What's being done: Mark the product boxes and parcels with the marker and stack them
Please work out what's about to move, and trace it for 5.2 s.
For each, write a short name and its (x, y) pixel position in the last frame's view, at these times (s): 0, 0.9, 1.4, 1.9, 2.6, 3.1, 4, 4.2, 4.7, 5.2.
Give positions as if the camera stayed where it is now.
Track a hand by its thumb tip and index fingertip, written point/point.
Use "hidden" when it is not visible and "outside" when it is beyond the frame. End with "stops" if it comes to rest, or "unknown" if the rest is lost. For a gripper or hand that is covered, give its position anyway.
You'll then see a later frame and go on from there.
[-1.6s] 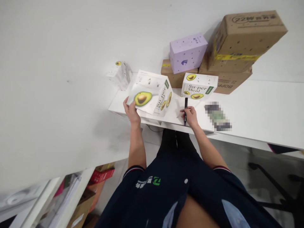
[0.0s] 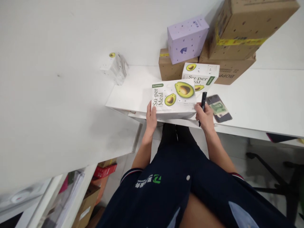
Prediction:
large white avocado Super Meal box: (174, 99) (170, 100) (167, 99) (168, 96) (167, 97) (169, 102) (174, 100) (175, 99) stops
black marker pen: (202, 108) (200, 111) (192, 112) (201, 110) (197, 101) (198, 114) (225, 98) (176, 99) (177, 103) (175, 105)
left hand: (154, 106)/(152, 100) (153, 115)/(147, 105) (154, 118)/(148, 112) (138, 106)/(135, 100) (145, 108)/(142, 100) (145, 116)/(146, 115) (168, 116)/(167, 113) (168, 116)/(164, 110) (166, 116)/(162, 110) (166, 116)/(162, 112)
right hand: (195, 104)/(196, 107) (193, 110)/(192, 106) (185, 113)/(185, 111) (195, 108)/(194, 106) (188, 100)/(189, 101) (189, 113)/(191, 110) (232, 90)/(206, 95) (168, 97)/(168, 94) (164, 98)/(168, 104) (162, 102)/(167, 107)

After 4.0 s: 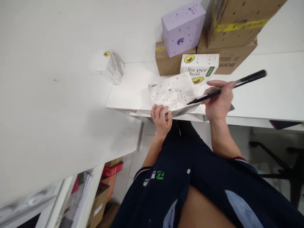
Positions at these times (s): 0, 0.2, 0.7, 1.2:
black marker pen: (227, 87) (177, 93) (177, 97) (176, 99)
right hand: (234, 79)/(207, 85) (168, 92)/(168, 89) (164, 93)/(168, 98) (162, 97)/(168, 102)

